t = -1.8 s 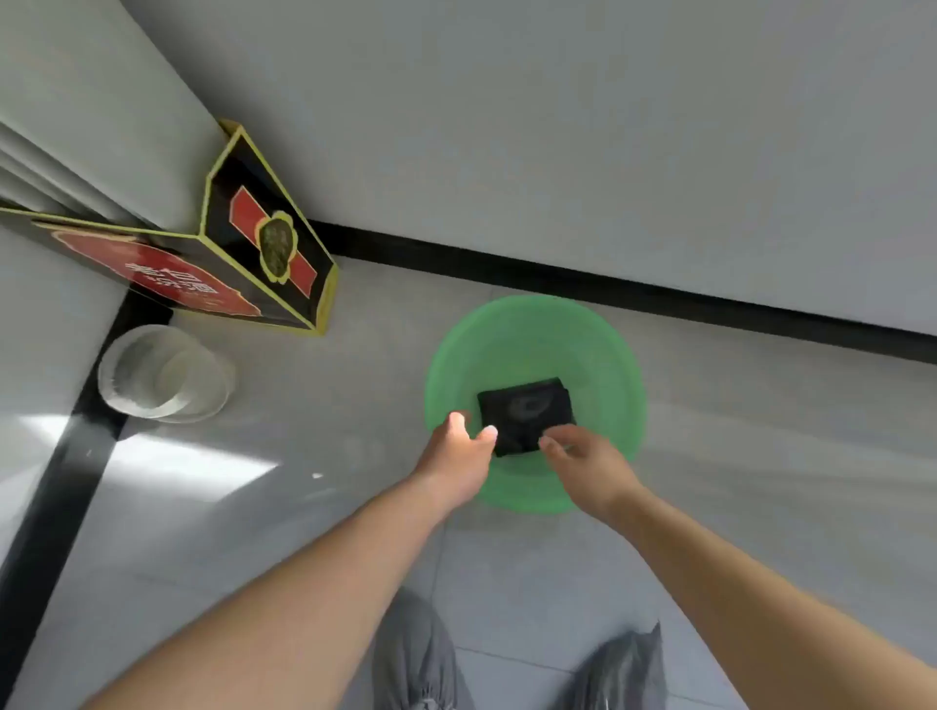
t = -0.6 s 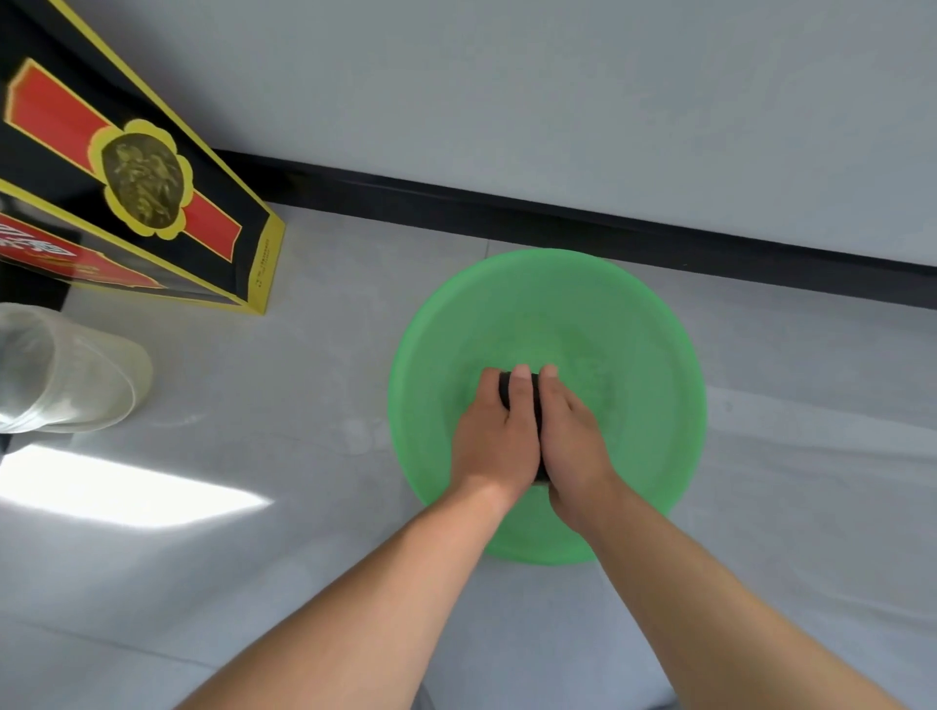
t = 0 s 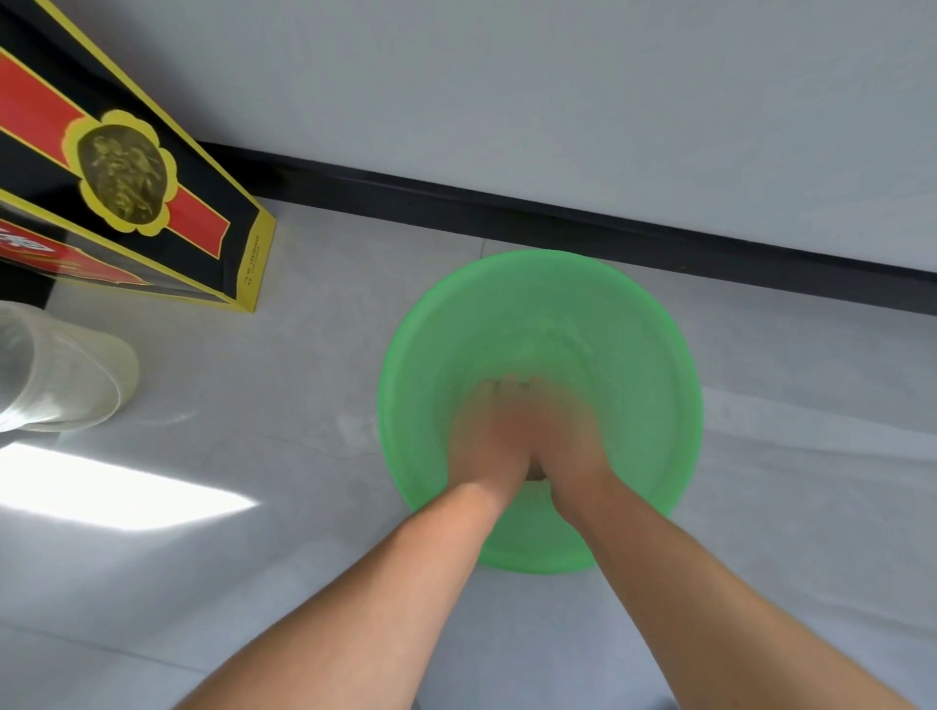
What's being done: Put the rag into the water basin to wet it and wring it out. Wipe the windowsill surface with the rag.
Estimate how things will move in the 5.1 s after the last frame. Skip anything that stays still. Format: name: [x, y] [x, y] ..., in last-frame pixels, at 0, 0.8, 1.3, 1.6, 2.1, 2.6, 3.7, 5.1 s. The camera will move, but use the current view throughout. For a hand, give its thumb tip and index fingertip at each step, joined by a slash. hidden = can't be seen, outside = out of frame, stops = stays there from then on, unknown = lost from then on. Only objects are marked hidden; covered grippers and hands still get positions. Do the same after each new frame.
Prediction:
left hand: [508, 373]/[518, 405] [525, 367]/[537, 407] [498, 379]/[519, 420] [526, 399]/[510, 366] [512, 372]/[519, 416] [505, 382]/[492, 390] unknown
right hand: [528, 386]/[514, 406] [539, 373]/[524, 413] [534, 397]/[540, 421] [551, 403]/[531, 385] [527, 396]/[534, 421] [527, 394]/[517, 397] unknown

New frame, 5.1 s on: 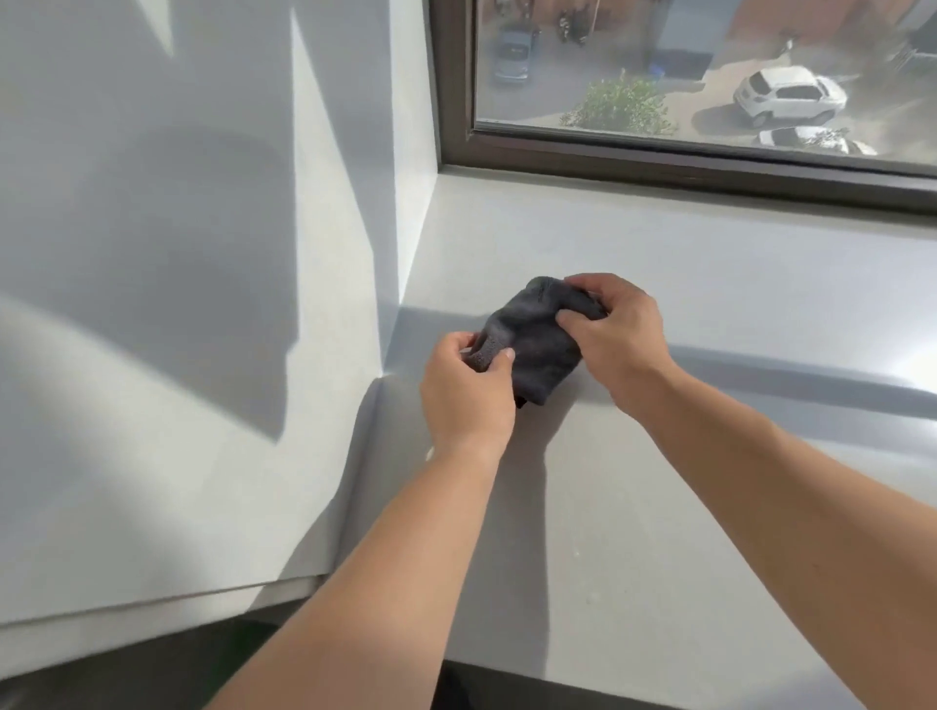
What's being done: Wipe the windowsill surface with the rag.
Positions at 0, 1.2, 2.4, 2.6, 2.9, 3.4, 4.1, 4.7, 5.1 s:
dark gray rag: [534, 337] [514, 197] [468, 223] [563, 234] [472, 242] [498, 273] [493, 319] [458, 352] [437, 369]
left hand: [506, 346]/[487, 336] [495, 318]/[454, 284] [486, 367]/[452, 326] [486, 370]/[452, 327] [471, 391]/[444, 351] [468, 444]/[442, 394] [471, 489]/[432, 438] [450, 529]/[419, 479] [450, 524]/[412, 478]
right hand: [567, 316]/[557, 287] [492, 218]/[511, 178] [448, 256]/[444, 214] [538, 266]/[543, 223] [458, 277]/[452, 234] [489, 310]/[483, 262] [468, 361]/[472, 308] [451, 401]/[441, 345] [423, 421]/[411, 364]

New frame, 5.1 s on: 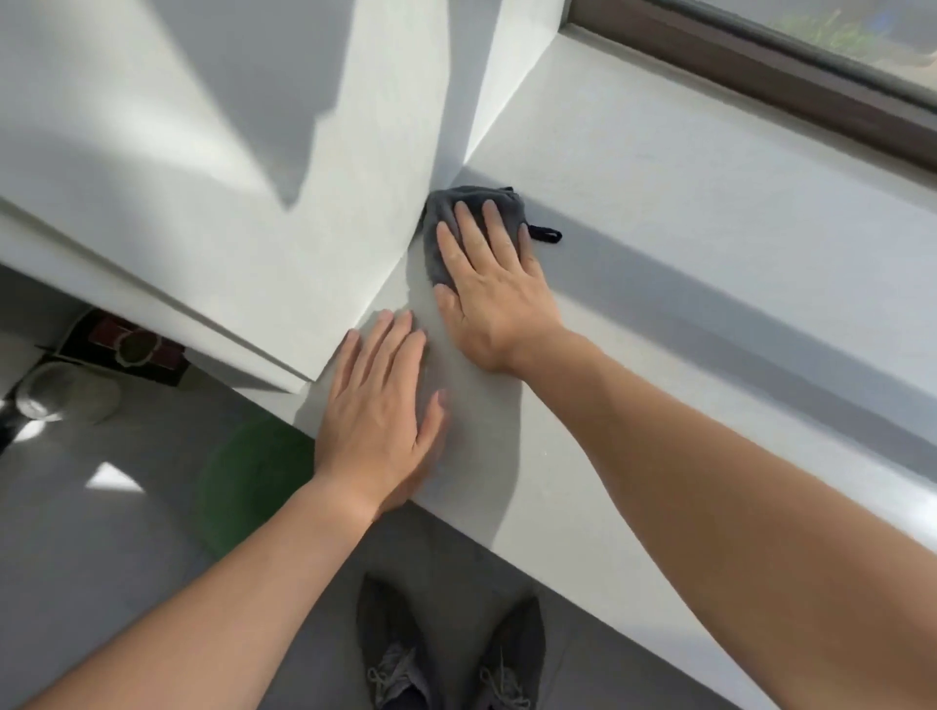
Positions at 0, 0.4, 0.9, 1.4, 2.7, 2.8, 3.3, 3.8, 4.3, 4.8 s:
dark gray rag: [476, 237] [567, 313] [525, 418] [400, 386] [787, 134] [685, 101] [685, 135] [676, 157] [674, 219] [737, 271]
left hand: [435, 383]/[415, 334] [416, 428]/[400, 364] [369, 485]/[357, 404] [334, 486]/[321, 410] [611, 295]/[578, 249] [616, 295]/[584, 246] [608, 302]/[577, 254] [600, 296]/[563, 246] [556, 315]/[541, 280] [542, 344]/[533, 282]
right hand: [444, 284]/[452, 225] [521, 357]/[542, 293] [472, 470]/[499, 396] [385, 455]/[386, 382] [726, 146]/[751, 113] [647, 125]/[659, 85] [650, 167]/[661, 118] [636, 194]/[644, 146] [643, 259]/[652, 203] [697, 312]/[712, 258]

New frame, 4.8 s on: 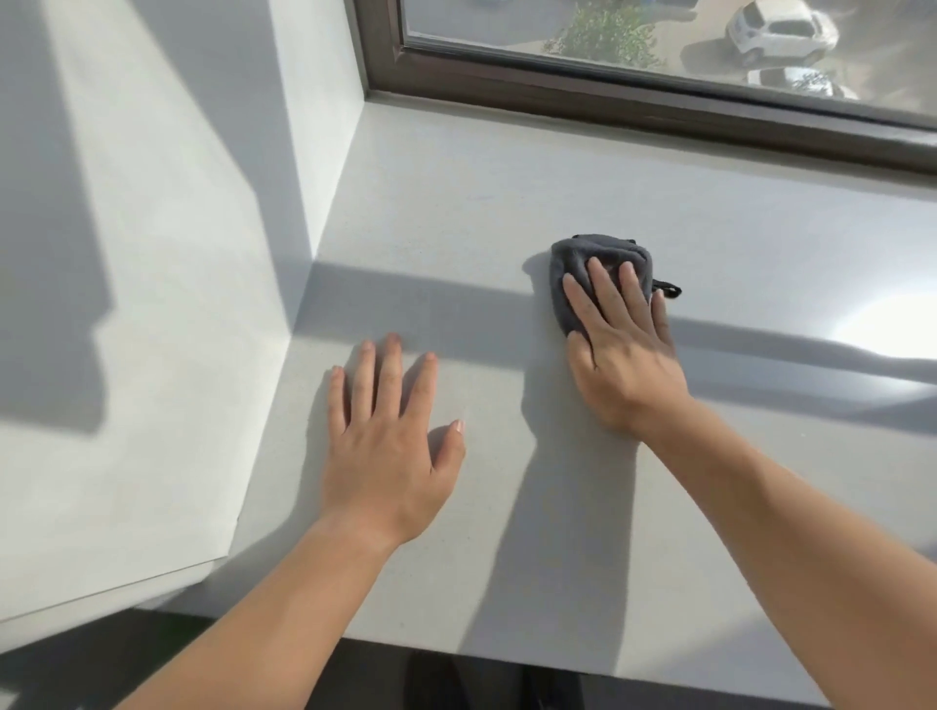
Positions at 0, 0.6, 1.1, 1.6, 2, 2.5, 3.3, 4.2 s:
dark gray rag: [602, 285] [582, 348] [504, 427] [459, 523] [527, 546] [753, 566] [696, 325] [689, 160]
left hand: [452, 421]/[424, 357] [409, 470]/[398, 402] [393, 462]/[393, 399] [370, 479]/[389, 435] [393, 494]/[388, 437] [509, 460]/[492, 408] [535, 342]/[520, 301] [547, 331]/[524, 292]
right hand: [582, 333]/[577, 277] [530, 397]/[544, 333] [469, 501]/[473, 418] [421, 623]/[418, 527] [485, 630]/[491, 539] [685, 607]/[710, 517] [673, 366]/[669, 308] [655, 186]/[665, 145]

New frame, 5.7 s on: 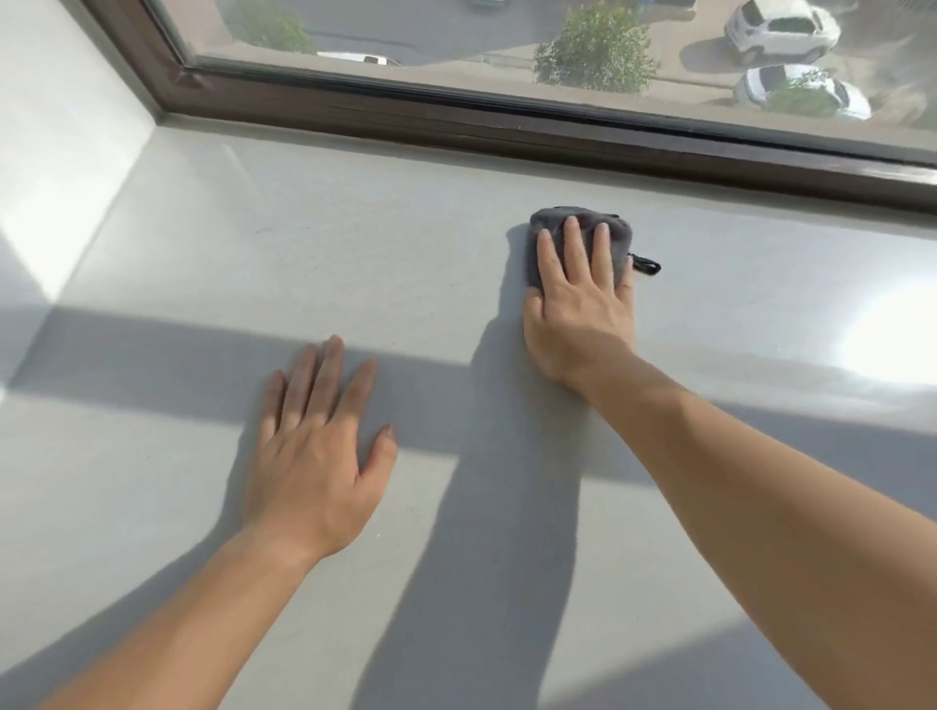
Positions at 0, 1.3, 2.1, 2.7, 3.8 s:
dark gray rag: [580, 253] [601, 411] [599, 622] [616, 638] [706, 336]
left hand: [385, 426]/[365, 364] [381, 522]/[376, 445] [381, 531]/[392, 465] [486, 564]/[476, 486] [491, 505]/[476, 454]
right hand: [538, 292]/[549, 231] [549, 457]/[571, 384] [537, 687]/[565, 586] outside/[587, 614] [673, 380]/[675, 318]

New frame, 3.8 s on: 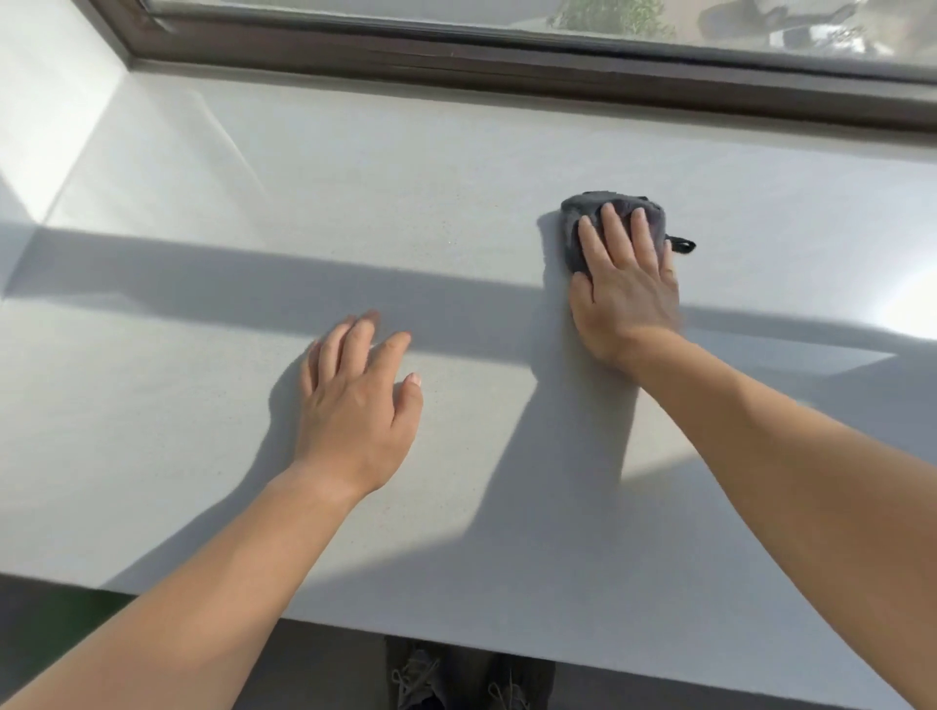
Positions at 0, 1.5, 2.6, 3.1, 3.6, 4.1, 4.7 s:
dark gray rag: [613, 236] [635, 128] [663, 178] [716, 197] [724, 273] [670, 378] [574, 539]
left hand: [405, 376]/[400, 341] [453, 281]/[432, 232] [517, 304]/[494, 258] [519, 308]/[497, 258] [489, 391]/[466, 336] [495, 392]/[473, 342] [502, 465]/[499, 414]
right hand: [583, 277]/[589, 223] [593, 163]/[610, 115] [650, 222]/[639, 170] [678, 240]/[680, 185] [680, 319]/[687, 260] [629, 435]/[640, 362] [560, 630]/[543, 545]

